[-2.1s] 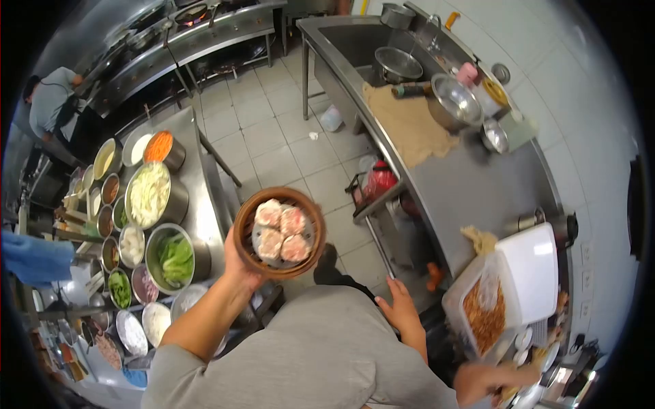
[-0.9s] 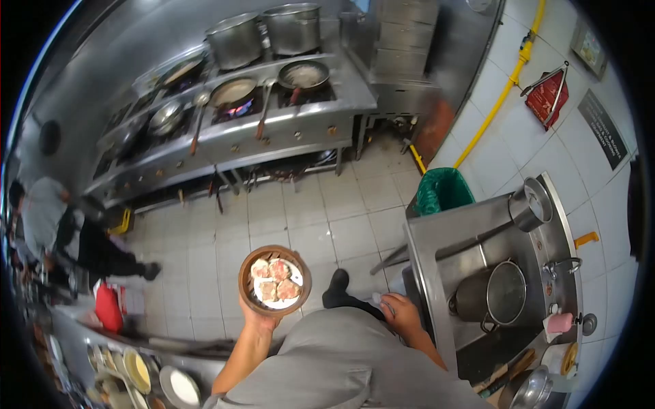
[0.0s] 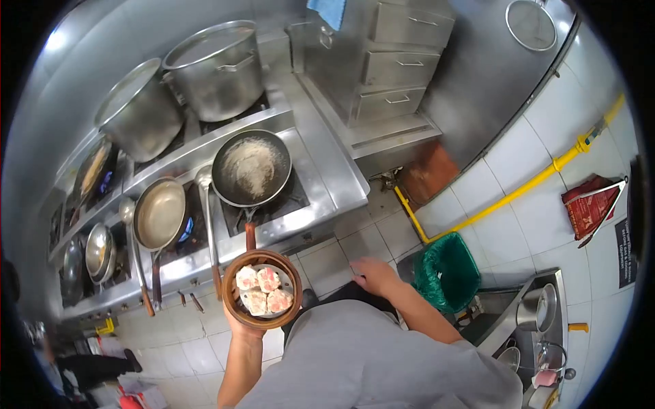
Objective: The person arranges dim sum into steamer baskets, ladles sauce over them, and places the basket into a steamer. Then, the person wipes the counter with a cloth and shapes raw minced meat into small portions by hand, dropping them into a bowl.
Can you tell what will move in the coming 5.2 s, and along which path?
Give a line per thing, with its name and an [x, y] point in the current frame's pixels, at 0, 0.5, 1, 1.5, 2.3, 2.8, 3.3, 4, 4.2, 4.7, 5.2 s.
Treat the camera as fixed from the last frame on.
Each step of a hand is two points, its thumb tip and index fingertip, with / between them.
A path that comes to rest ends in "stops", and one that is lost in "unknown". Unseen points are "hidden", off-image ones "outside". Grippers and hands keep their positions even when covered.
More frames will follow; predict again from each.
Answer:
bamboo steamer basket of dumplings: [262, 289] [317, 213] [363, 159] [397, 141] [414, 118] [388, 112] hidden hidden hidden hidden hidden
steel steamer drawer: [390, 104] [390, 104] [407, 122] [425, 153] [426, 155] [424, 148] [392, 113] hidden hidden hidden hidden
left hand: [232, 279]/[249, 266] [295, 208]/[307, 196] [344, 146]/[354, 142] [383, 129]/[390, 131] [413, 141]/[406, 124] [372, 127]/[364, 119] [338, 272]/[327, 273] [343, 401]/[351, 401] outside outside [544, 357]/[545, 357]
right hand: [356, 279]/[354, 266] [392, 115]/[393, 107] [426, 132]/[426, 131] [450, 170]/[449, 167] [450, 170]/[449, 166] [446, 168]/[444, 164] [398, 106]/[399, 104] [281, 375]/[262, 378] [280, 347]/[268, 344] outside/[265, 408] outside

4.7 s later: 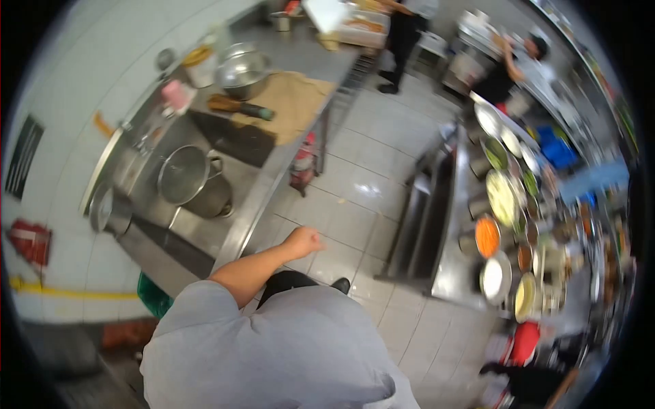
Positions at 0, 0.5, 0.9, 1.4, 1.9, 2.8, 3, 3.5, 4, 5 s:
blue cleaning cloth: hidden hidden [542, 163] [542, 163] [542, 163] [542, 163] [542, 163] [543, 164] [534, 168] [562, 205]
left hand: [327, 242]/[312, 245] [138, 140]/[142, 135] [128, 128]/[133, 128] [285, 51]/[285, 54] [456, 55]/[459, 56] [470, 86]/[468, 87] [457, 79]/[457, 80] [505, 96]/[504, 97] [507, 102]/[507, 103] [585, 191]/[584, 191]
right hand: [370, 357]/[374, 355] [398, 260]/[404, 259] [396, 263]/[399, 270] [409, 137]/[408, 142] [470, 66]/[465, 69] [520, 109]/[521, 112] [521, 115]/[524, 118] [545, 148]/[550, 153] [545, 158]/[544, 161] [570, 193]/[572, 197]

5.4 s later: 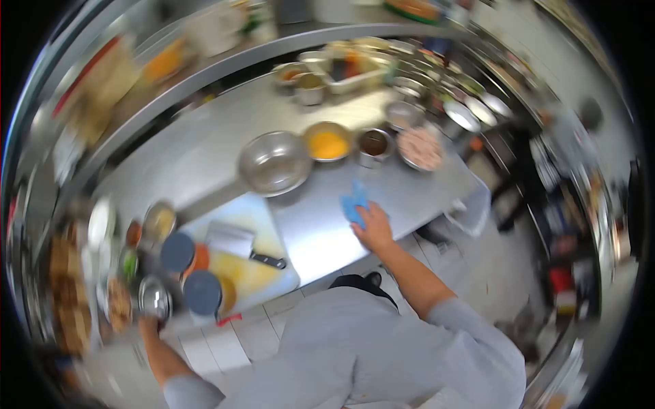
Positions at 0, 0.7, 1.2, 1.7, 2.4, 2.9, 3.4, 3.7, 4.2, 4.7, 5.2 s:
blue cleaning cloth: [355, 206] [356, 210] [357, 212] [379, 203] [460, 230] [441, 148] stops
small steel bowl: [154, 298] [141, 294] [127, 283] [284, 197] [414, 211] [436, 197] [450, 180] [448, 181] stops
steel bowl of minced meat: [420, 148] [420, 148] [420, 148] [420, 148] [420, 148] [420, 148] [420, 149] [419, 153] [424, 184] stops
left hand: [155, 318]/[151, 316] [120, 293]/[117, 292] [116, 281]/[111, 284] [263, 204]/[254, 201] [412, 204]/[408, 194] [427, 186]/[422, 177] [419, 165]/[413, 169] [415, 170]/[410, 173] [417, 180]/[408, 177] [428, 193]/[417, 178] [440, 203]/[426, 198]
right hand: [355, 222]/[360, 204] [359, 230]/[362, 211] [368, 231]/[369, 214] [380, 213]/[387, 200] [482, 221]/[476, 213] [464, 137]/[466, 125] [471, 182]/[466, 167] [475, 189]/[471, 180] [471, 188]/[469, 166] [469, 190]/[467, 164] [473, 186]/[474, 161]

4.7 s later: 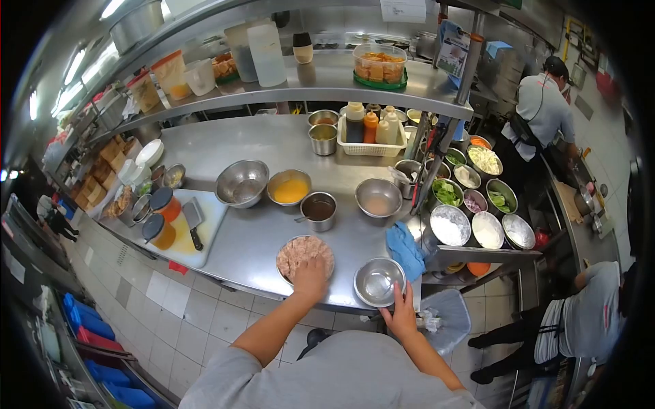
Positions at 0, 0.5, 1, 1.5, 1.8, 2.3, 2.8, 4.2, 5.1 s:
handful of minced meat: hidden hidden hidden hidden hidden hidden [317, 269] [306, 245] [280, 247]
left hand: [324, 278]/[320, 257] [326, 294]/[315, 279] [322, 292]/[310, 247] [325, 286]/[310, 254] [322, 275]/[311, 259] [302, 295]/[316, 254] [319, 276]/[324, 257] [292, 251]/[288, 230] [267, 246]/[267, 231]
right hand: [382, 308]/[397, 280] [388, 307]/[405, 281] [340, 298]/[341, 263] [327, 287]/[324, 247] [324, 286]/[323, 251] [324, 283]/[321, 253] [323, 277]/[324, 268] [318, 270]/[319, 240] [307, 265]/[308, 244]

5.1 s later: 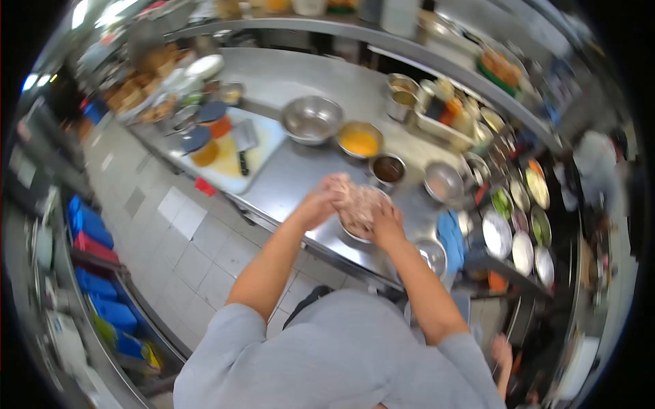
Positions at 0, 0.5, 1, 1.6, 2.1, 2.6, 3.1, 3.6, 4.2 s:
handful of minced meat: [350, 197] [418, 262] [443, 273] [460, 274] [445, 271] [448, 271] [438, 267] [467, 282] [464, 286]
left hand: [344, 194]/[346, 177] [415, 262]/[427, 246] [439, 283]/[450, 265] [438, 252]/[439, 250] [445, 251]/[440, 253] [446, 264]/[445, 259] [440, 263]/[439, 249] [433, 235]/[436, 233] [446, 256]/[438, 253]
right hand: [366, 225]/[374, 203] [434, 237]/[411, 240] [447, 265]/[441, 263] [461, 264]/[462, 261] [442, 267]/[445, 259] [447, 271]/[453, 264] [436, 274]/[442, 263] [463, 272]/[462, 274] [457, 280]/[460, 278]

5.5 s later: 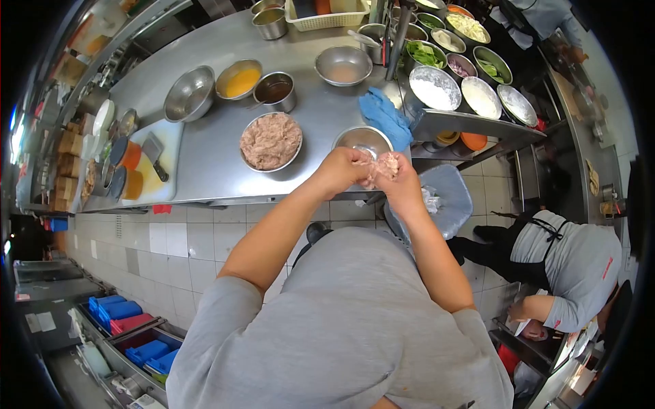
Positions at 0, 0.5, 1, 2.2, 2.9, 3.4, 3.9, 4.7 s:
handful of minced meat: [385, 166] [399, 163] [407, 167] [379, 174] [377, 161] [417, 165] [414, 170] [379, 176]
small minced meat portion: hidden hidden [293, 158] [369, 144] stops
small minced meat portion: hidden hidden hidden hidden hidden [344, 150] [350, 150] [358, 149]
left hand: [371, 168]/[373, 164] [317, 127]/[322, 122] [285, 134]/[297, 150] [380, 174]/[381, 171] [366, 148]/[373, 145] [355, 149]/[358, 140] [330, 128]/[340, 143] [377, 177]/[377, 169]
right hand: [376, 170]/[379, 155] [400, 155]/[402, 149] [410, 160]/[411, 153] [378, 181]/[379, 162] [376, 168]/[382, 151] [406, 158]/[408, 155] [405, 163]/[406, 160] [383, 183]/[383, 171]

